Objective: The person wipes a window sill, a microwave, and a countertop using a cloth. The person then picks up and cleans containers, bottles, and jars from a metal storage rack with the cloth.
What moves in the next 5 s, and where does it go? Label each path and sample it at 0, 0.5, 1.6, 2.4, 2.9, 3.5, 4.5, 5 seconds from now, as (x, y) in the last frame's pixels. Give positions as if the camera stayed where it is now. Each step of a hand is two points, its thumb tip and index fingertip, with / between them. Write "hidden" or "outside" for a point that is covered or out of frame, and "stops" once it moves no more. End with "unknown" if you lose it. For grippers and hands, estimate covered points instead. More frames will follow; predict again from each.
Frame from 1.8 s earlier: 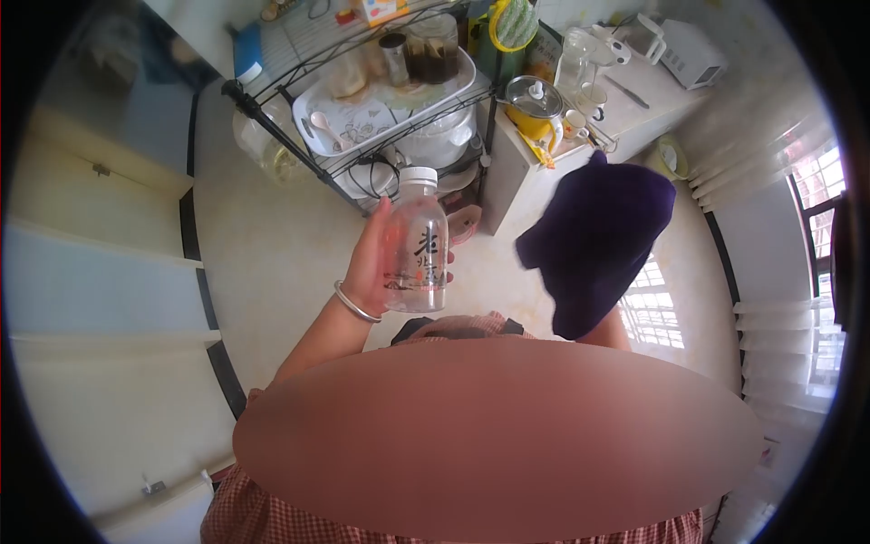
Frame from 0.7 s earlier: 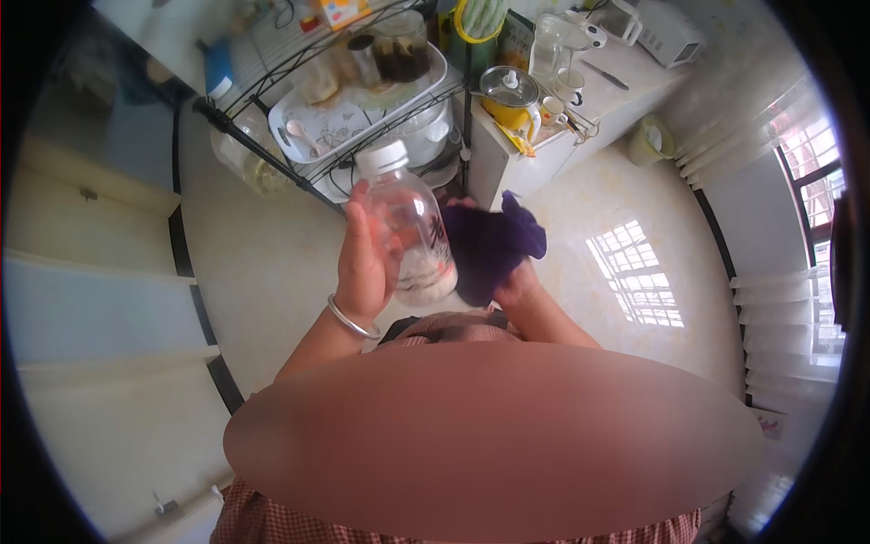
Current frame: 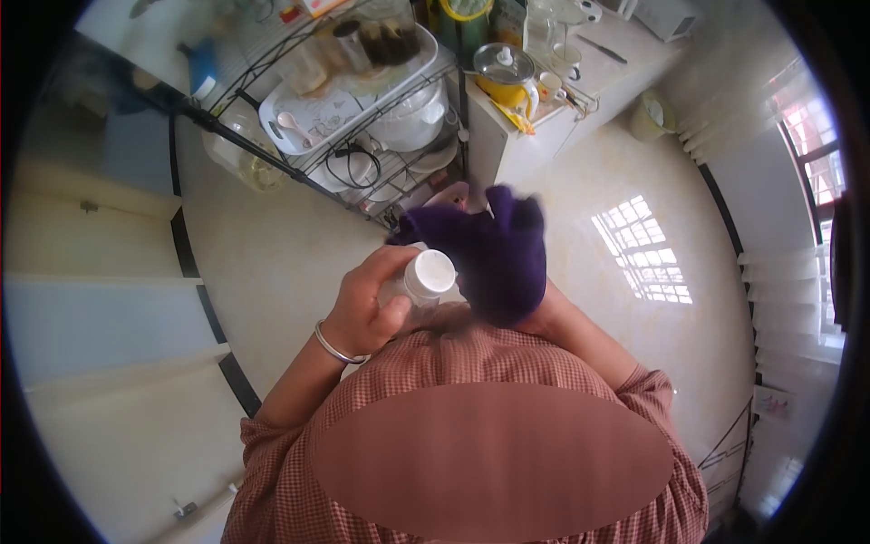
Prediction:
purple cloth: (492, 253) (457, 309) (480, 275) (465, 251) (484, 273) (476, 276) (506, 246) (518, 236)
clear plastic bottle with white cap: (421, 286) hidden (426, 301) (412, 321) (419, 321) (412, 301) (464, 257) (490, 293)
left hand: (412, 304)/(416, 257) (437, 321)/(443, 288) (437, 321)/(435, 277) (434, 241)/(445, 268) (449, 255)/(458, 277) (414, 334)/(407, 274) (466, 311)/(449, 247) (477, 332)/(471, 263)
right hand: (466, 270)/(453, 252) (469, 306)/(450, 290) (461, 286)/(448, 267) (449, 252)/(448, 224) (462, 269)/(456, 246) (461, 272)/(455, 257) (484, 255)/(491, 216) (496, 236)/(485, 226)

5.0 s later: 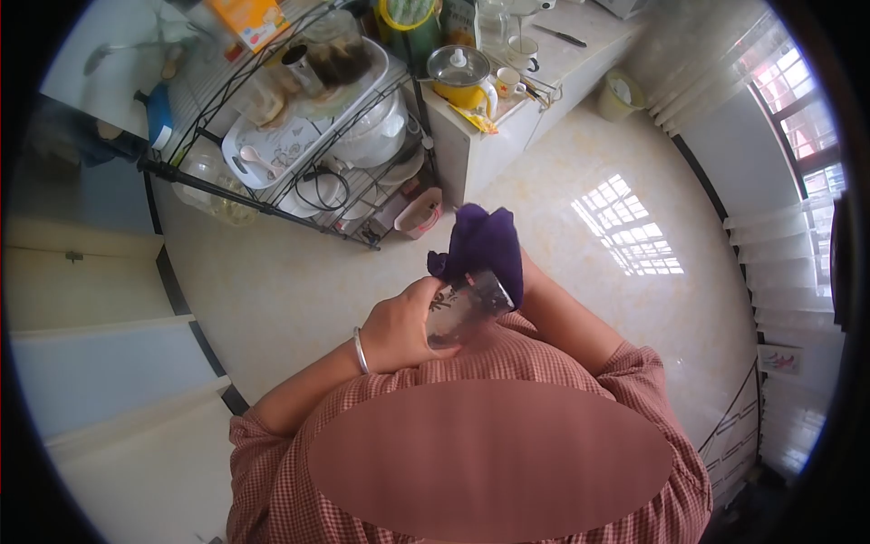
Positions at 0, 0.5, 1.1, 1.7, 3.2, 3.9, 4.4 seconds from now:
purple cloth: (483, 248) (477, 253) (448, 278) (533, 262) (537, 209) (522, 172) (531, 181)
clear plastic bottle with white cap: (462, 307) (441, 296) (459, 288) (478, 280) (231, 140) (240, 129) (246, 122)
left hand: (454, 348)/(440, 280) (441, 339)/(429, 284) (430, 319)/(416, 259) (496, 321)/(449, 268) (248, 129)/(215, 147) (245, 134)/(236, 142) (305, 87)/(275, 87)
right hand: (460, 251)/(448, 241) (453, 253)/(432, 253) (457, 234)/(443, 232) (496, 267)/(474, 250) (514, 211)/(509, 211) (523, 168)/(507, 169) (530, 163)/(510, 164)

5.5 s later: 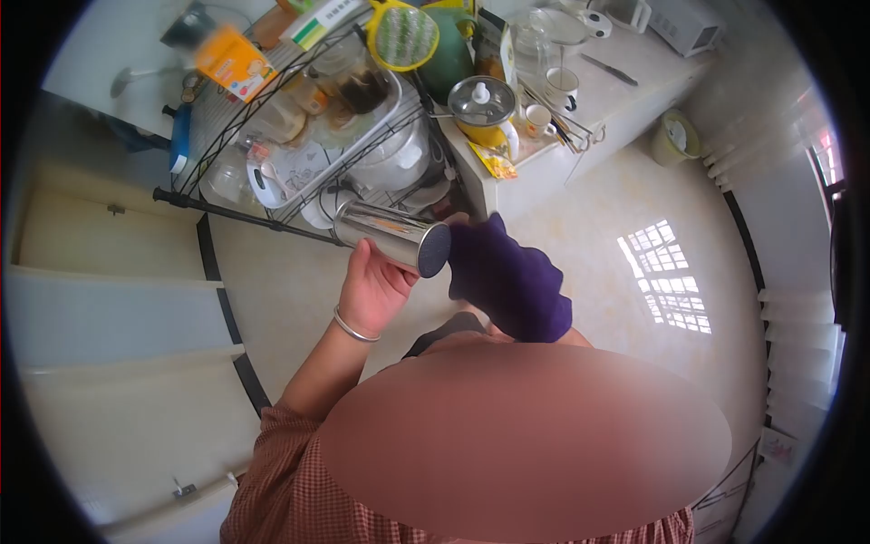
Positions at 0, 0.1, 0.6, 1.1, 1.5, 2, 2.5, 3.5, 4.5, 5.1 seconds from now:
purple cloth: (510, 279) (512, 281) (542, 293) (539, 305) (555, 315) (529, 311) (522, 293) (521, 291) (507, 279) (510, 284)
stainless steel cup: (391, 239) (403, 252) (490, 315) (514, 357) (490, 332) (496, 287) (256, 158) (311, 132) (268, 157) (261, 156)
left hand: (354, 239)/(391, 221) (373, 258)/(409, 236) (502, 346)/(489, 292) (501, 368)/(514, 322) (487, 369)/(475, 278) (483, 328)/(490, 300) (264, 159)/(244, 138) (308, 86)/(301, 96) (280, 161)/(254, 156) (307, 92)/(297, 96)
right hand: (470, 287)/(468, 265) (470, 290)/(476, 264) (504, 285)/(515, 276) (491, 311)/(494, 297) (513, 318)/(516, 287) (503, 280)/(491, 282) (491, 292)/(491, 279) (497, 281)/(502, 272) (482, 277)/(484, 263) (487, 273)/(491, 263)

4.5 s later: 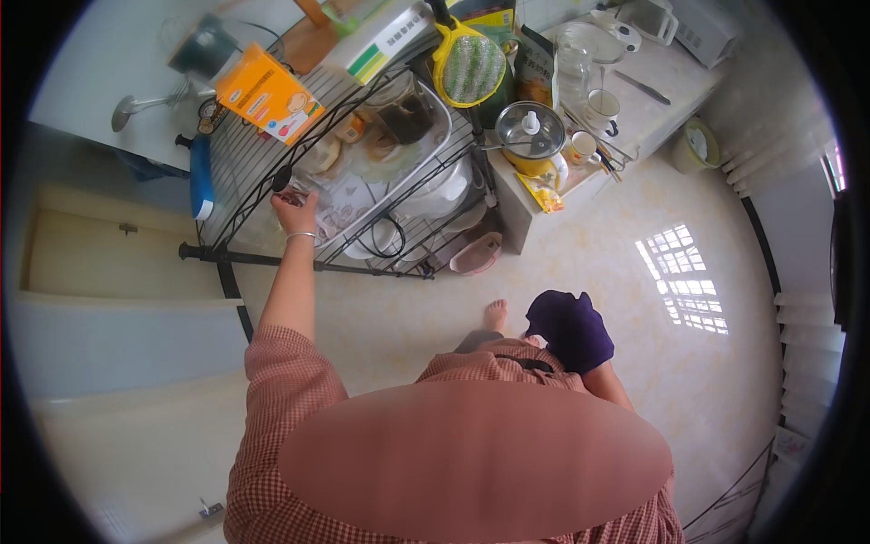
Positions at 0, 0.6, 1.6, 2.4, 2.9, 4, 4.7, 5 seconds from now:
purple cloth: (571, 329) (574, 333) (583, 336) (618, 379) (613, 363) (602, 375) (621, 379) (605, 361)
jar with yellow lid and orange label: (347, 128) (353, 122) (539, 346) (570, 382) (563, 358) (593, 406) (614, 400) (598, 412)
left hand: (314, 194)/(284, 189) (343, 119)/(330, 122) (502, 365)/(503, 308) (527, 355)/(554, 338) (532, 328)/(534, 323) (586, 415)/(598, 393) (610, 418)/(626, 368) (598, 417)/(611, 386)
right hand: (547, 327)/(549, 314) (551, 323)/(555, 313) (540, 356)/(549, 306) (585, 376)/(596, 343) (576, 362)/(593, 322) (576, 371)/(575, 351) (592, 362)/(581, 358) (575, 368)/(572, 359)

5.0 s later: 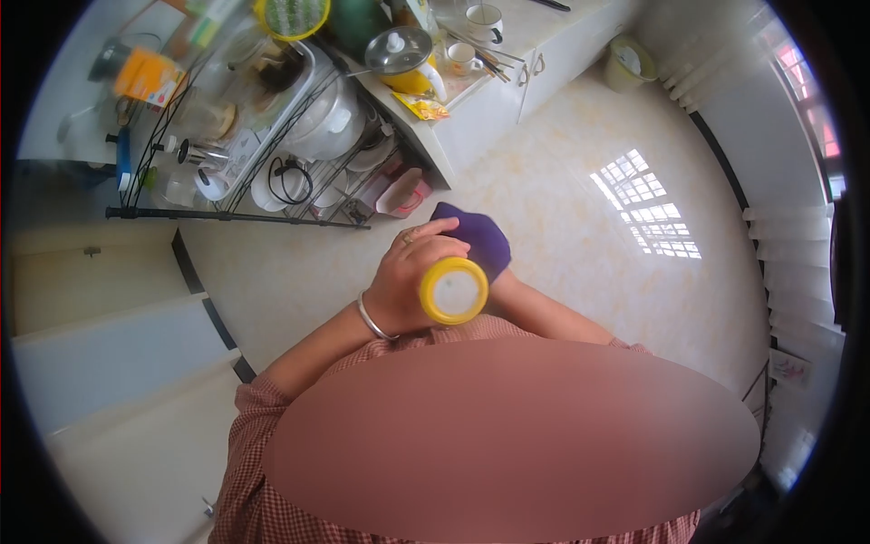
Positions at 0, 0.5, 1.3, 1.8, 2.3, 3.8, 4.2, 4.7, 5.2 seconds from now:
purple cloth: (478, 238) (490, 281) (502, 281) (484, 268) (491, 257) (267, 268) (283, 269) (265, 272) (254, 301)
jar with yellow lid and orange label: (454, 286) (465, 315) (458, 302) hidden hidden (284, 273) (263, 239) (249, 282) (278, 298)
left hand: (469, 299)/(463, 251) (478, 344)/(502, 303) (462, 338)/(478, 295) (498, 301)/(503, 269) (467, 286)/(468, 261) (255, 324)/(273, 273) (260, 277)/(224, 233) (202, 323)/(243, 290) (269, 342)/(244, 288)
right hand: (441, 249)/(434, 239) (453, 287)/(435, 275) (463, 276)/(458, 259) (448, 270)/(445, 249) (456, 247)/(452, 204) (253, 260)/(238, 235) (265, 267)/(268, 225) (251, 280)/(238, 233) (241, 304)/(236, 284)

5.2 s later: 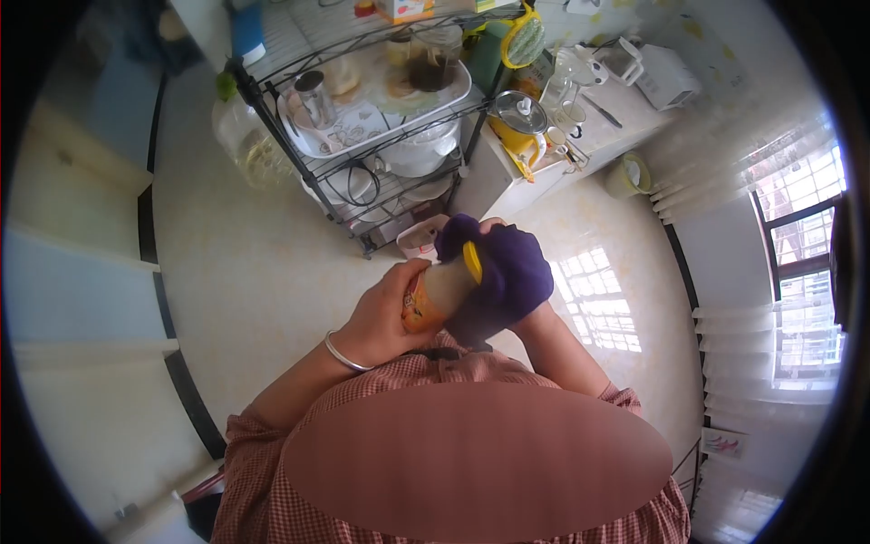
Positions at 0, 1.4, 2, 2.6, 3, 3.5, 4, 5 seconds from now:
purple cloth: (503, 276) (481, 314) (472, 295) (489, 300) (509, 286) (566, 274) (573, 258) (467, 258)
jar with yellow lid and orange label: (442, 288) (450, 255) (437, 210) (298, 0) stops
glass jar of white powder with dark lid: (398, 67) (398, 67) (398, 67) (398, 67) (398, 67) (398, 67) (403, 74) (420, 235)
left hand: (441, 334)/(427, 263) (480, 267)/(474, 223) (471, 232)/(465, 149) outside (407, 51)/(435, 1) (393, 60)/(381, 50) (405, 66)/(381, 49) (455, 274)/(431, 199)
right hand: (466, 277)/(466, 253) (434, 302)/(457, 265) (447, 297)/(453, 276) (489, 290)/(466, 275) (499, 277)/(474, 270) (545, 251)/(551, 262) (553, 229)/(559, 248) (423, 256)/(431, 217)

